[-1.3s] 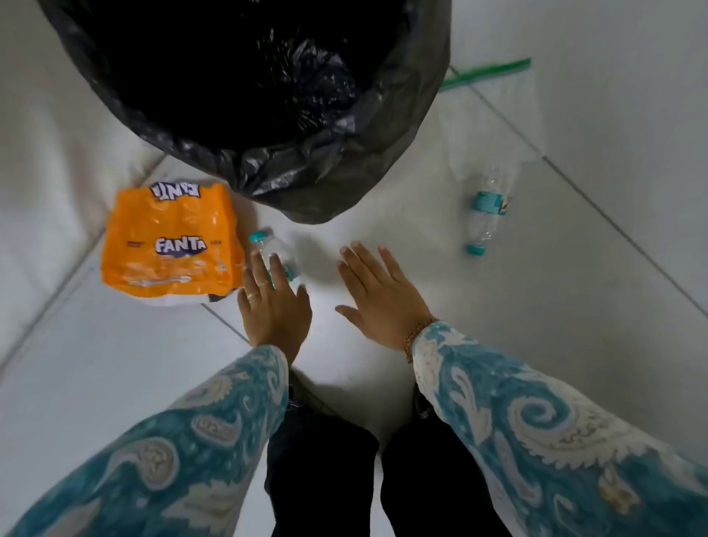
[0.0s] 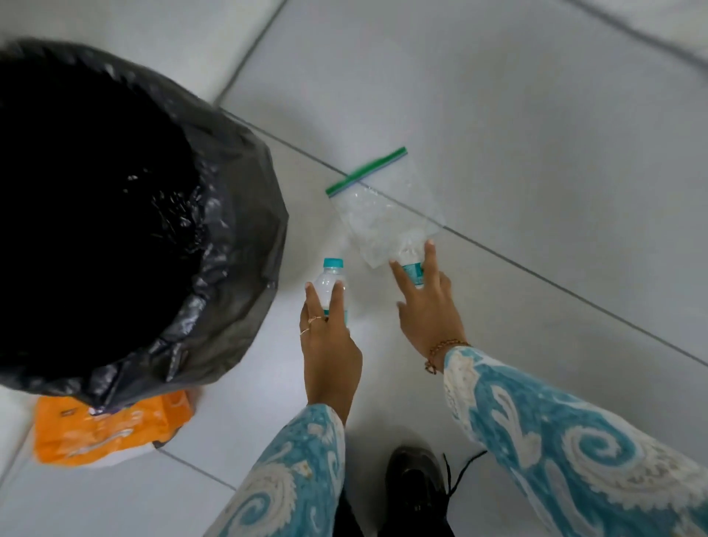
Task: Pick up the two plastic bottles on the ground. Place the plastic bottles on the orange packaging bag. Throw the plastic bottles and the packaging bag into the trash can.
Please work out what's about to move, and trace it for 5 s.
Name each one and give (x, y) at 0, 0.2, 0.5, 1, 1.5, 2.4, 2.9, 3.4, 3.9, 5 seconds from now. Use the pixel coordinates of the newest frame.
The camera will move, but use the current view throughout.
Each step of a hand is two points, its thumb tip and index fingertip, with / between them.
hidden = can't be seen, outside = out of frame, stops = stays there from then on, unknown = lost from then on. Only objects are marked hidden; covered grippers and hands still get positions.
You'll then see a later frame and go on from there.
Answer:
small plastic bottle with teal cap: (332, 297) (344, 253) (364, 212) (368, 220) (370, 219) (171, 455) (70, 427) (83, 416) (7, 455) outside
small plastic bottle with teal cap: (414, 269) (426, 234) (423, 186) (395, 189) (395, 199) (214, 435) (94, 405) (117, 393) (58, 425) (18, 191)
clear zip bag with green seal: (385, 208) (385, 208) (385, 208) (385, 208) (377, 203) (196, 435) (82, 406) (103, 394) (30, 430) outside
orange Fanta packaging bag: (108, 423) (108, 423) (108, 423) (108, 423) (108, 423) (108, 423) (108, 423) (108, 423) (33, 437) outside
left hand: (349, 322)/(331, 276) (361, 276)/(347, 228) (378, 223)/(346, 189) (374, 194)/(346, 209) (376, 195)/(348, 202) (156, 441)/(138, 412) (57, 429)/(34, 405) (78, 402)/(59, 381) outside outside
right hand: (407, 299)/(398, 255) (414, 276)/(408, 226) (414, 223)/(406, 174) (391, 199)/(416, 178) (389, 196)/(394, 205) (184, 447)/(218, 420) (91, 425)/(133, 388) (100, 405)/(145, 357) (41, 435)/(85, 385) (9, 215)/(72, 169)

